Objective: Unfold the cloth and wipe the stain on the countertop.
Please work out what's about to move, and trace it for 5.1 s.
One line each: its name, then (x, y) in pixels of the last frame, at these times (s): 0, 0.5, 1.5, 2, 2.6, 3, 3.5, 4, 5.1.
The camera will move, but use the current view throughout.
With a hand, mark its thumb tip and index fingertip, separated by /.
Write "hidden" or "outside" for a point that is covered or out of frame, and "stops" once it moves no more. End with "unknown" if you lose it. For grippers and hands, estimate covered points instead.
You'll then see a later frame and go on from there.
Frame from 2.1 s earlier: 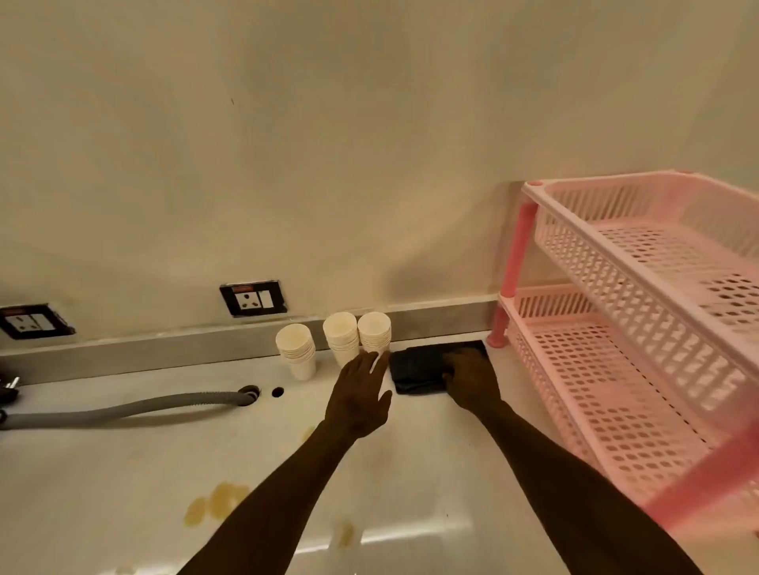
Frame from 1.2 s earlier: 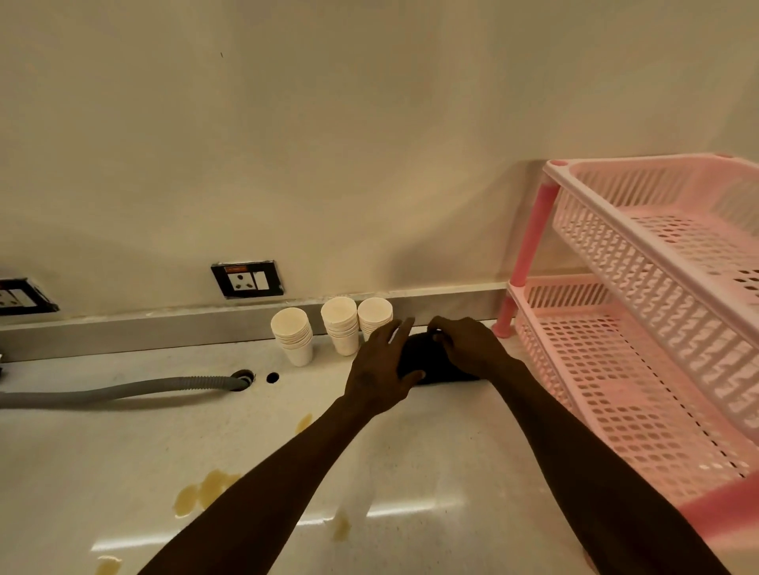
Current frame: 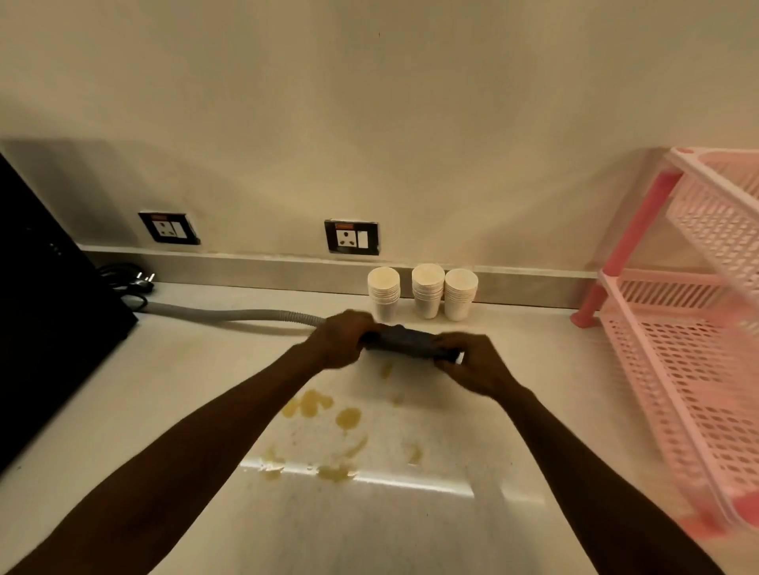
dark grey cloth: (410, 344) (400, 387) (394, 443) (398, 449) (304, 433) (294, 417) (260, 468) (252, 483) (282, 488)
left hand: (363, 344)/(376, 336) (356, 408)/(367, 403) (214, 445)/(204, 424) (197, 437)/(197, 419) (206, 447)/(201, 413) (200, 449)/(201, 409) (192, 450)/(197, 412) (194, 449)/(199, 412) (186, 449)/(197, 412)
right hand: (438, 365)/(431, 348) (389, 377)/(397, 369) (346, 458)/(392, 405) (375, 440)/(396, 429) (288, 421)/(299, 411) (263, 410)/(283, 378) (240, 487)/(240, 454) (222, 506)/(227, 469) (251, 499)/(269, 465)

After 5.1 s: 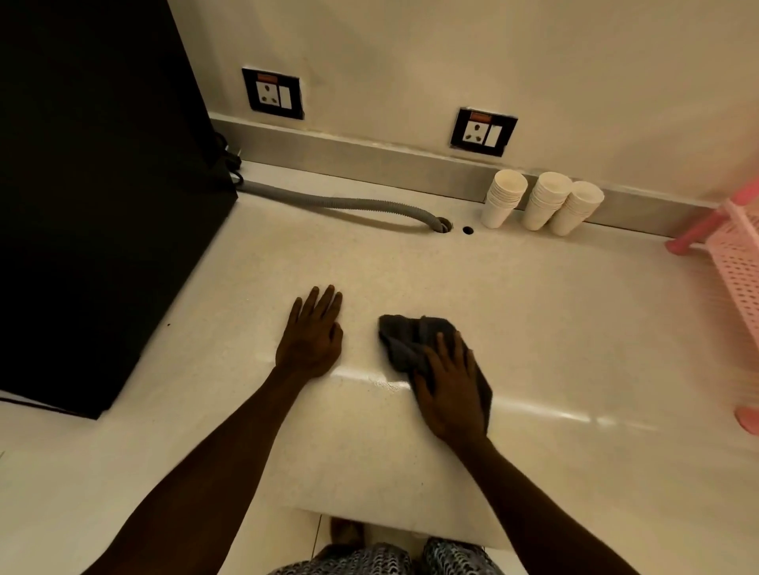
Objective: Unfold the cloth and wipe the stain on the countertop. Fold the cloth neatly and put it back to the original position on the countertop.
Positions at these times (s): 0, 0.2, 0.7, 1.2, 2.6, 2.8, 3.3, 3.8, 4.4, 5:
dark grey cloth: (434, 363) (399, 370) (402, 395) (499, 376) (551, 373) (543, 374) (588, 343) (605, 353) (625, 351) (649, 328)
left hand: (336, 324)/(335, 292) (336, 323)/(335, 292) (335, 324)/(336, 290) (458, 311)/(464, 315) (524, 350)/(494, 309) (523, 348)/(498, 309) (549, 328)/(521, 254) (544, 318)/(580, 276) (540, 312)/(583, 322) (592, 309)/(604, 285)
right hand: (416, 368)/(419, 343) (378, 380)/(381, 350) (416, 382)/(402, 373) (549, 352)/(509, 336) (597, 380)/(606, 353) (595, 379)/(586, 375) (635, 370)/(648, 339) (670, 371)/(688, 366) (709, 342)/(705, 329) (717, 326)/(722, 298)

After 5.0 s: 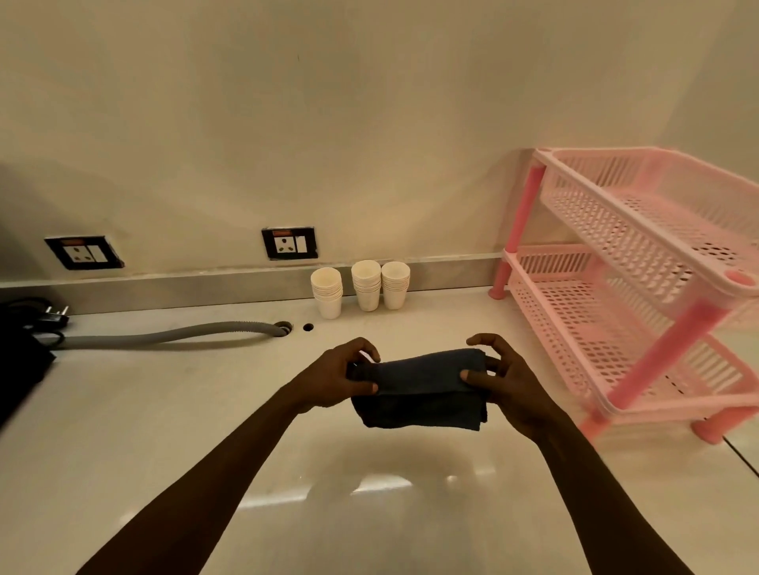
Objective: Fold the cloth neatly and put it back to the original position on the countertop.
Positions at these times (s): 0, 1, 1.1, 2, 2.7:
dark grey cloth: (421, 390) (464, 328) (467, 319) (451, 310) (449, 306)
left hand: (376, 385)/(380, 360) (457, 297)/(461, 294) (454, 281)/(458, 282) (426, 310)/(408, 300) (435, 327)/(430, 310)
right hand: (460, 376)/(467, 346) (480, 326)/(467, 312) (486, 325)/(472, 321) (477, 306)/(491, 289) (465, 318)/(474, 308)

